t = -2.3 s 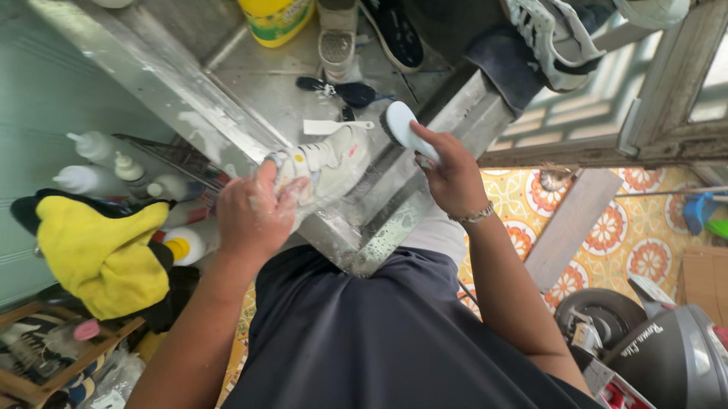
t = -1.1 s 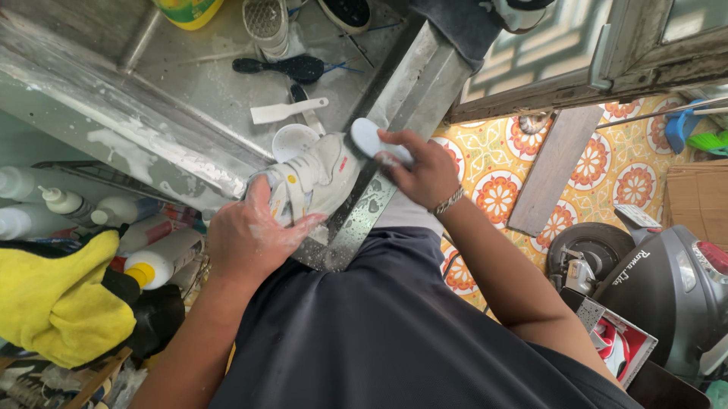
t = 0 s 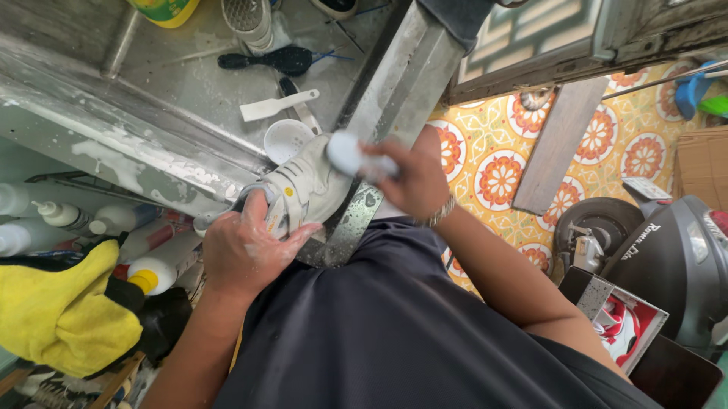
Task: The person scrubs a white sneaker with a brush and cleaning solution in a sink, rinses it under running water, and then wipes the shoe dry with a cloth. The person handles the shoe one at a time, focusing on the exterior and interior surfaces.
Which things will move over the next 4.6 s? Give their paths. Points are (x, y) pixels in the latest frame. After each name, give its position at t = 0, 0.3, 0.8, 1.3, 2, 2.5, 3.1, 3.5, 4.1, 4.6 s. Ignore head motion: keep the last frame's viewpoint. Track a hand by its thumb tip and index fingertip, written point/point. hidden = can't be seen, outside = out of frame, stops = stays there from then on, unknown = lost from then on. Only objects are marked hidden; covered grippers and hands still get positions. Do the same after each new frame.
white velcro-strap sneaker: (296, 193) (300, 191) (295, 193) (298, 195) (285, 206) (286, 208) (299, 197) (314, 165) (298, 182) (319, 166)
pale blue scrub brush: (356, 157) (365, 146) (340, 177) (357, 161) (339, 182) (347, 163) (389, 135) (409, 91) (420, 107) (382, 115)
left hand: (317, 228)/(265, 216) (319, 229)/(269, 217) (320, 230)/(274, 219) (320, 235)/(273, 230) (311, 232)/(286, 241) (307, 236)/(286, 249) (307, 233)/(289, 252) (315, 245)/(305, 240) (331, 171)/(313, 92) (358, 155)/(339, 79)
right hand: (363, 172)/(366, 151) (369, 162)/(373, 141) (357, 196)/(356, 175) (365, 179)/(369, 154) (358, 202)/(355, 180) (364, 184)/(365, 160) (383, 162)/(392, 129) (356, 161)/(365, 109) (418, 150)/(437, 87) (387, 152)/(391, 114)

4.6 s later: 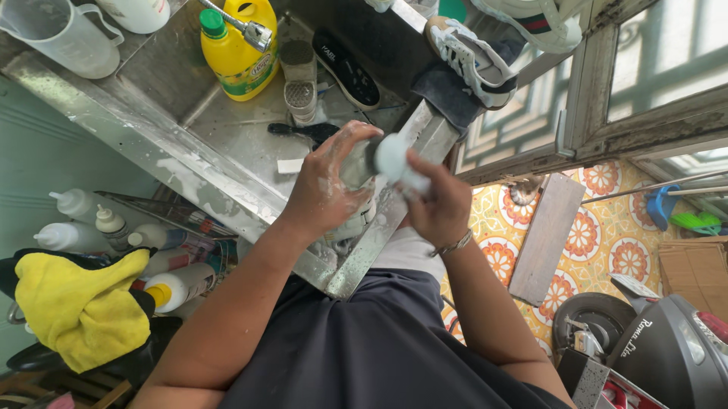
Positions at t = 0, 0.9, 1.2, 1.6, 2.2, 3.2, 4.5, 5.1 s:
white velcro-strap sneaker: (354, 187) (358, 189) (357, 184) (355, 188) (358, 185) (363, 191) (324, 101) (329, 97)
pale blue scrub brush: (399, 162) (393, 162) (390, 163) (399, 156) (404, 145) (372, 180) (349, 72) (359, 73)
left hand: (381, 184)/(377, 132) (378, 183)/(375, 128) (379, 182)/(376, 128) (378, 183)/(375, 131) (375, 181)/(373, 131) (400, 187)/(382, 119) (305, 18)/(304, 4) outside
right hand: (400, 190)/(406, 161) (413, 171)/(402, 149) (405, 173)/(396, 150) (406, 168)/(401, 144) (408, 156)/(410, 130) (392, 195)/(385, 170) (329, 89)/(322, 90) (338, 87)/(333, 83)

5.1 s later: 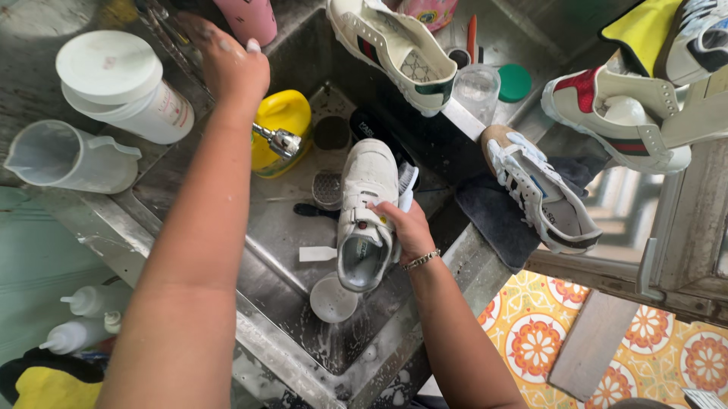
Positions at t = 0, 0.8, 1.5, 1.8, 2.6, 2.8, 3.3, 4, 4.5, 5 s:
white velcro-strap sneaker: (367, 214) (348, 229) (355, 223) (355, 220) (358, 192) (358, 188) (350, 190) (351, 184) (365, 183) (361, 169)
pale blue scrub brush: (406, 187) (385, 198) (387, 193) (388, 193) (396, 178) (398, 175) (391, 169) (386, 161) (405, 161) (398, 160)
tap handle: (205, 40) (188, 45) hidden hidden hidden hidden hidden hidden hidden hidden
left hand: (249, 40)/(177, 11) (327, 207)/(337, 206) (329, 184)/(338, 176) (327, 181)/(334, 170) (332, 172)/(335, 163) (334, 170)/(339, 159) (327, 175)/(345, 167) (333, 173)/(338, 168) (358, 180)/(358, 189) (341, 151)/(349, 166)
right hand: (379, 207)/(373, 194) (349, 222)/(364, 212) (354, 216)/(365, 210) (357, 214)/(359, 208) (362, 186)/(365, 180) (368, 176)/(368, 178) (365, 176)/(366, 180) (358, 182)/(355, 179) (377, 168)/(371, 169) (368, 170)/(366, 176)

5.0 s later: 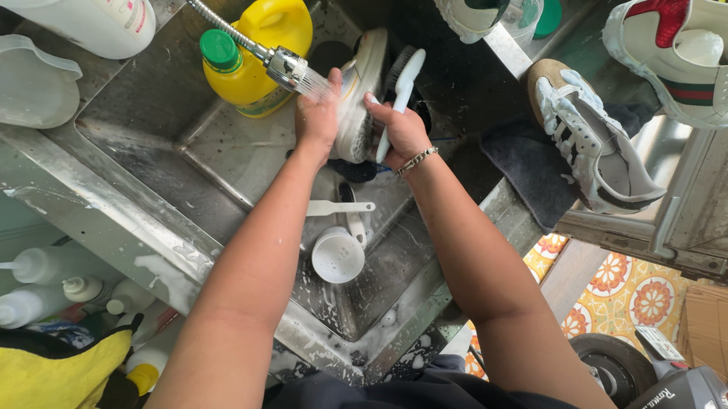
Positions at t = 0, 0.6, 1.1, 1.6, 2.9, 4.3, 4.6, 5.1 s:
white velcro-strap sneaker: (359, 97) (359, 94) (355, 101) (362, 108) (373, 129) (433, 131) (413, 135) (400, 125)
white velcro-strap sneaker: (330, 57) (330, 57) (330, 57) (330, 57) (330, 57) (297, 162) (278, 128) (312, 161)
pale blue scrub brush: (404, 85) (411, 92) (403, 92) (399, 84) (423, 104) (508, 149) (491, 144) (486, 134)
left hand: (337, 72)/(345, 94) (334, 76)/(345, 83) (328, 73)/(316, 75) (349, 96)/(351, 104) (379, 105)/(371, 121) (240, 188)/(284, 167) (215, 179)/(270, 145) (293, 191)/(287, 135)
right hand: (369, 96)/(365, 105) (372, 100)/(367, 106) (365, 104)/(365, 112) (353, 113)/(369, 123) (382, 110)/(368, 113) (447, 177)/(449, 154) (451, 182)/(419, 138) (435, 168)/(410, 134)

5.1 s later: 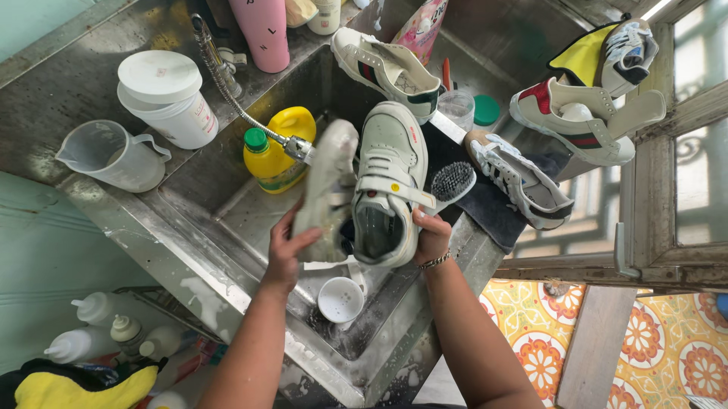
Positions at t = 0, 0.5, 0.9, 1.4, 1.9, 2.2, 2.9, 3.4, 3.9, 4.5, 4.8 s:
white velcro-strap sneaker: (389, 184) (367, 187) (366, 197) (365, 184) (340, 188) (320, 171) (273, 171) (250, 175) (249, 170) (287, 181) (290, 176)
white velcro-strap sneaker: (326, 193) (305, 229) stops
pale blue scrub brush: (450, 185) (429, 185) (418, 188) (425, 191) (412, 190) (398, 194) hidden hidden hidden hidden hidden
left hand: (314, 229)/(310, 196) (322, 221)/(304, 203) (339, 238)/(351, 201) (334, 217)/(331, 186) (325, 196)/(350, 189) (340, 211)/(305, 171) (303, 197)/(244, 175) (275, 192)/(251, 181) (271, 194)/(261, 182) (253, 192)/(285, 167) (262, 194)/(297, 174)
right hand: (417, 211)/(398, 191) (391, 215)/(377, 202) (390, 215)/(373, 203) (381, 235)/(377, 208) (383, 209)/(382, 205) (388, 217)/(404, 215) (344, 165)/(339, 166) (260, 58)/(258, 62) (308, 121)/(306, 120) (321, 231)/(318, 221) (323, 222)/(314, 207)

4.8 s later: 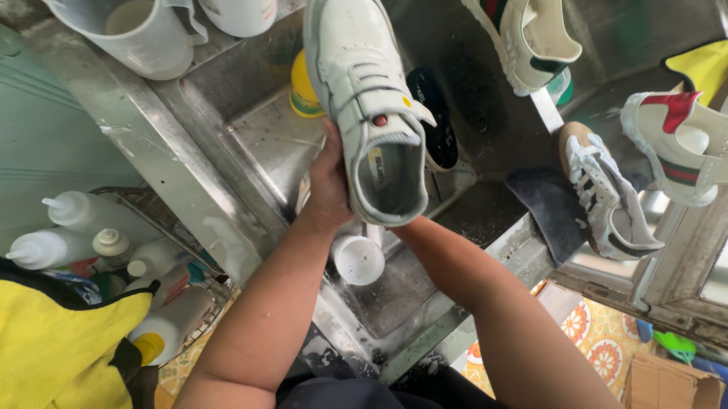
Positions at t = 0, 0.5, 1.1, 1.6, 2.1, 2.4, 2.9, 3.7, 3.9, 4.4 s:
white velcro-strap sneaker: (366, 108) (375, 114) (385, 118) (406, 125) (422, 192) (420, 198) (414, 211) (422, 273) (428, 271) (390, 208)
dark insole with yellow underside: hidden hidden hidden hidden hidden hidden hidden (424, 329) (461, 343) (564, 286)
left hand: (326, 121)/(373, 108) (331, 113)/(398, 119) (344, 105)/(401, 107) (386, 128)/(414, 118) (425, 168)/(441, 198) (422, 167)/(443, 199) (426, 180)/(430, 219) (435, 260)/(421, 275) (439, 254)/(433, 273) (376, 194)/(395, 197)
right hand: (363, 168)/(353, 146) (362, 200)/(352, 180) (393, 276)/(394, 268) (440, 240)/(436, 233) (423, 244)/(418, 220) (418, 244)/(411, 227) (420, 259)/(414, 238) (427, 342)/(417, 328) (472, 366)/(461, 355) (634, 331)/(627, 321)

